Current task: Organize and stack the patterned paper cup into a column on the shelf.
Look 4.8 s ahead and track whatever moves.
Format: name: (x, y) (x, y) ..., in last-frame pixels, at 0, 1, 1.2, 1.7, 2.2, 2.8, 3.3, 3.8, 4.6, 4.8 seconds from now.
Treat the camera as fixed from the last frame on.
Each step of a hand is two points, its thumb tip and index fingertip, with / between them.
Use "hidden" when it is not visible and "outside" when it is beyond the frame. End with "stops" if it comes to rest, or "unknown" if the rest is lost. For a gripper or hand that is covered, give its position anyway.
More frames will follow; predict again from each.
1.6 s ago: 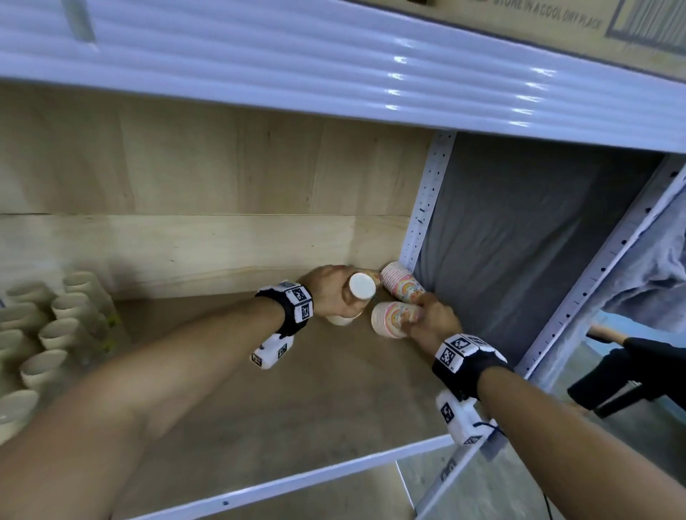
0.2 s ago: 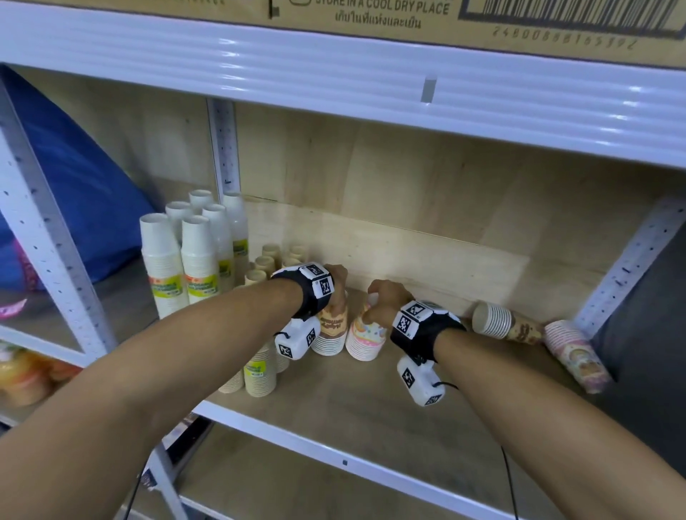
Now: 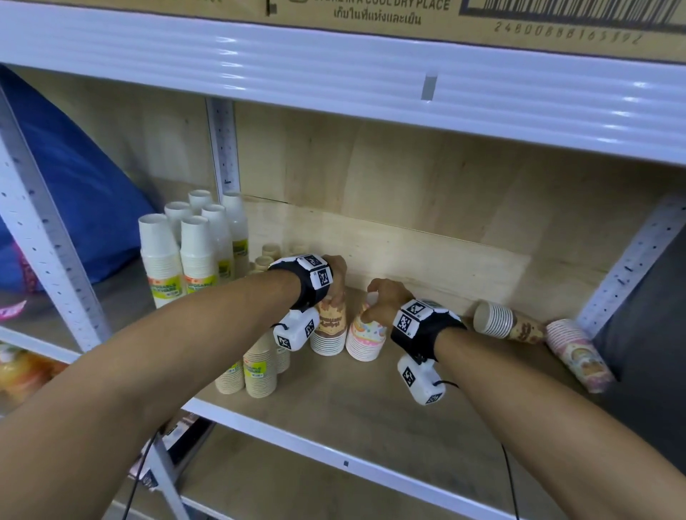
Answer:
pink patterned paper cup stack: (367, 335) (373, 298) stops
brown patterned paper cup stack: (508, 324) (508, 324) (508, 324) (520, 324) (518, 324) (509, 312) (470, 291) (458, 298) (464, 298) (464, 297)
pink patterned paper cup stack: (580, 355) (580, 355) (580, 355) (578, 331) (573, 335) (569, 330) (512, 304) (497, 305) stops
right hand: (365, 317)/(369, 294) (516, 331)/(534, 316) (537, 341)/(566, 324) (553, 354)/(593, 330) (552, 360)/(591, 341) (569, 343)/(585, 332) (507, 302)/(514, 281) (489, 301)/(495, 282) (489, 286)/(490, 283) (488, 283)/(489, 281)

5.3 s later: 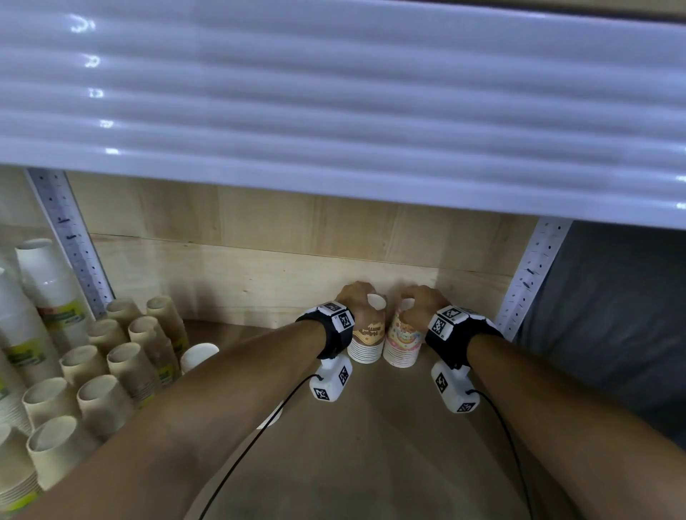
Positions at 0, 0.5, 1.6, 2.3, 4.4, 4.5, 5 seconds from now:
brown patterned paper cup stack: (199, 358) hidden (198, 405) (202, 406) (369, 373) (369, 373) (349, 394)
pink patterned paper cup stack: (270, 417) (270, 417) (249, 401) (253, 405) (414, 381) (415, 383) (394, 391)
left hand: (382, 310)/(375, 304) (376, 313)/(365, 279) (215, 361)/(222, 330) (220, 368)/(227, 338) (383, 342)/(380, 331) (384, 344)/(380, 328) (320, 305)/(307, 287)
right hand: (402, 313)/(402, 305) (399, 304)/(406, 287) (240, 357)/(257, 333) (245, 363)/(264, 346) (409, 346)/(403, 332) (407, 348)/(406, 338) (367, 322)/(361, 297)

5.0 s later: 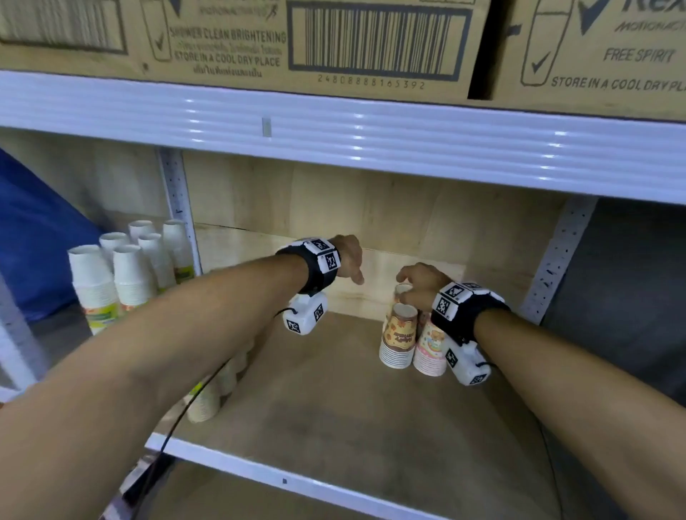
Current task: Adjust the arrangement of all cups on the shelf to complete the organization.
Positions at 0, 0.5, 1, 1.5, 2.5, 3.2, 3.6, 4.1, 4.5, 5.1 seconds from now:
beige cup stack with yellow label: hidden (158, 381) (158, 381) (151, 388) (267, 338) (315, 292) (310, 288) (309, 288) (305, 284) (290, 294)
beige cup stack with yellow label: (204, 398) (204, 398) (204, 398) (183, 390) (307, 341) (347, 302) (339, 296) (338, 299) (337, 296) hidden
left hand: (365, 278)/(355, 266) (230, 280)/(221, 273) (148, 342)/(160, 325) (158, 356)/(169, 334) (277, 306)/(282, 298) (321, 273)/(321, 269) (320, 271)/(320, 263) (321, 264)/(322, 265) (315, 261)/(316, 250) (257, 256)/(261, 247)
right hand: (401, 296)/(397, 278) (274, 296)/(265, 282) (166, 342)/(176, 333) (178, 355)/(189, 344) (312, 311)/(306, 300) (353, 277)/(345, 268) (346, 271)/(339, 264) (340, 270)/(335, 258) (336, 262)/(332, 248) (266, 266)/(262, 259)

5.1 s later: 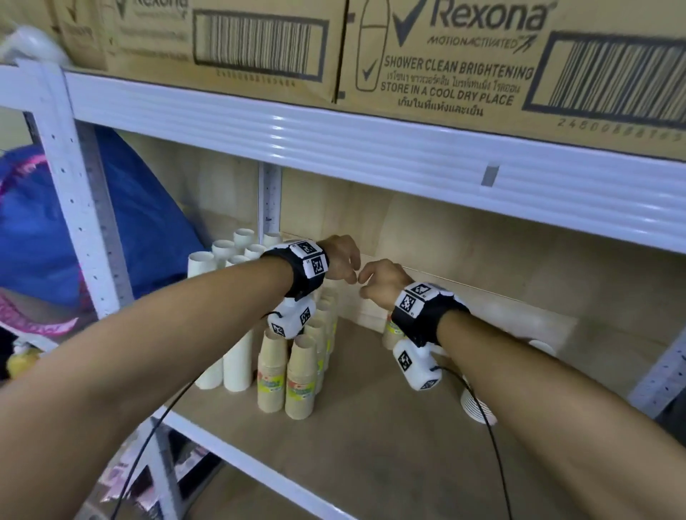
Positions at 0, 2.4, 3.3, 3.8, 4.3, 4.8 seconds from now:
beige cup stack with yellow label: (271, 371) (373, 348) (396, 328) (396, 326) (395, 332) (395, 332)
beige cup stack with yellow label: (301, 377) (421, 362) (443, 332) (440, 331) stops
left hand: (354, 280)/(357, 270) (380, 320)/(387, 311) (403, 307)/(402, 304) (407, 310)/(408, 300) (397, 290)/(397, 274) (337, 280)/(333, 271)
right hand: (363, 292)/(358, 283) (423, 338)/(428, 324) (453, 316)/(453, 311) (448, 307)/(450, 300) (430, 292)/(434, 280) (367, 286)/(369, 273)

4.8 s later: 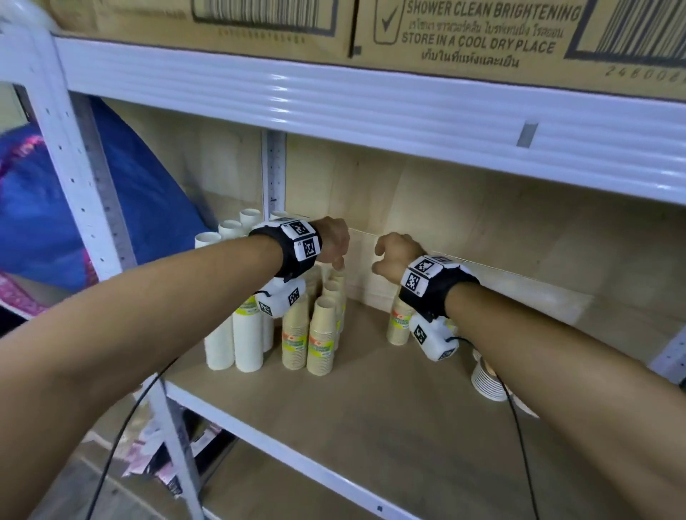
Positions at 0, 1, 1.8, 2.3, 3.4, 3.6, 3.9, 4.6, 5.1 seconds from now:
beige cup stack with yellow label: (295, 335) (290, 337) (348, 329) (413, 323) (428, 321) (429, 318) (429, 318) hidden hidden
beige cup stack with yellow label: (322, 337) (317, 343) (379, 342) (442, 340) (453, 331) (450, 338) stops
beige cup stack with yellow label: hidden hidden hidden (314, 326) (314, 326) (314, 326) (314, 326) (314, 326) (302, 317)
left hand: (346, 259)/(342, 250) (301, 308)/(306, 295) (360, 298)/(363, 287) (422, 296)/(427, 286) (444, 293)/(446, 287) (445, 286)/(443, 275) (417, 256)/(422, 241) (315, 276)/(312, 265) (316, 292)/(315, 281)
right hand: (377, 265)/(378, 252) (315, 321)/(324, 311) (381, 315)/(385, 300) (445, 315)/(449, 304) (457, 306)/(456, 298) (458, 297)/(462, 286) (433, 271)/(440, 255) (327, 288)/(333, 277) (326, 302)/(328, 295)

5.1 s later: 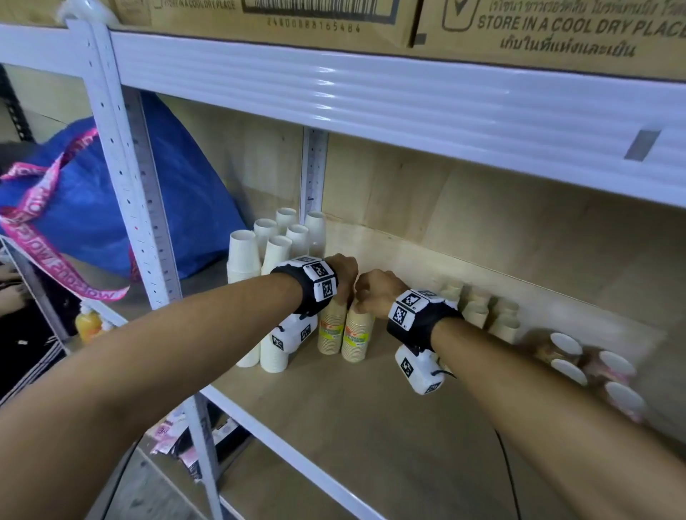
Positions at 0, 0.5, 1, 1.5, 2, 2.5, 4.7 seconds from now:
beige cup stack with yellow label: (331, 326) (346, 332) (397, 347) (431, 349) (432, 350) (434, 345) hidden
beige cup stack with yellow label: (357, 332) (374, 340) (433, 357) (459, 365) (461, 363) (462, 357) hidden
beige cup stack with yellow label: hidden hidden hidden (346, 280) (346, 280) (346, 280) (421, 364)
beige cup stack with yellow label: hidden hidden hidden hidden hidden (365, 337) (461, 389)
left hand: (348, 298)/(347, 287) (359, 298)/(363, 290) (416, 307)/(425, 300) (444, 319)/(449, 308) (446, 323)/(454, 313) (430, 289)/(432, 272) (442, 329)/(447, 319)
right hand: (357, 310)/(359, 302) (382, 311)/(382, 298) (442, 327)/(445, 314) (468, 337)/(469, 326) (469, 333)/(472, 328) (454, 304)/(457, 288) (473, 355)/(475, 343)

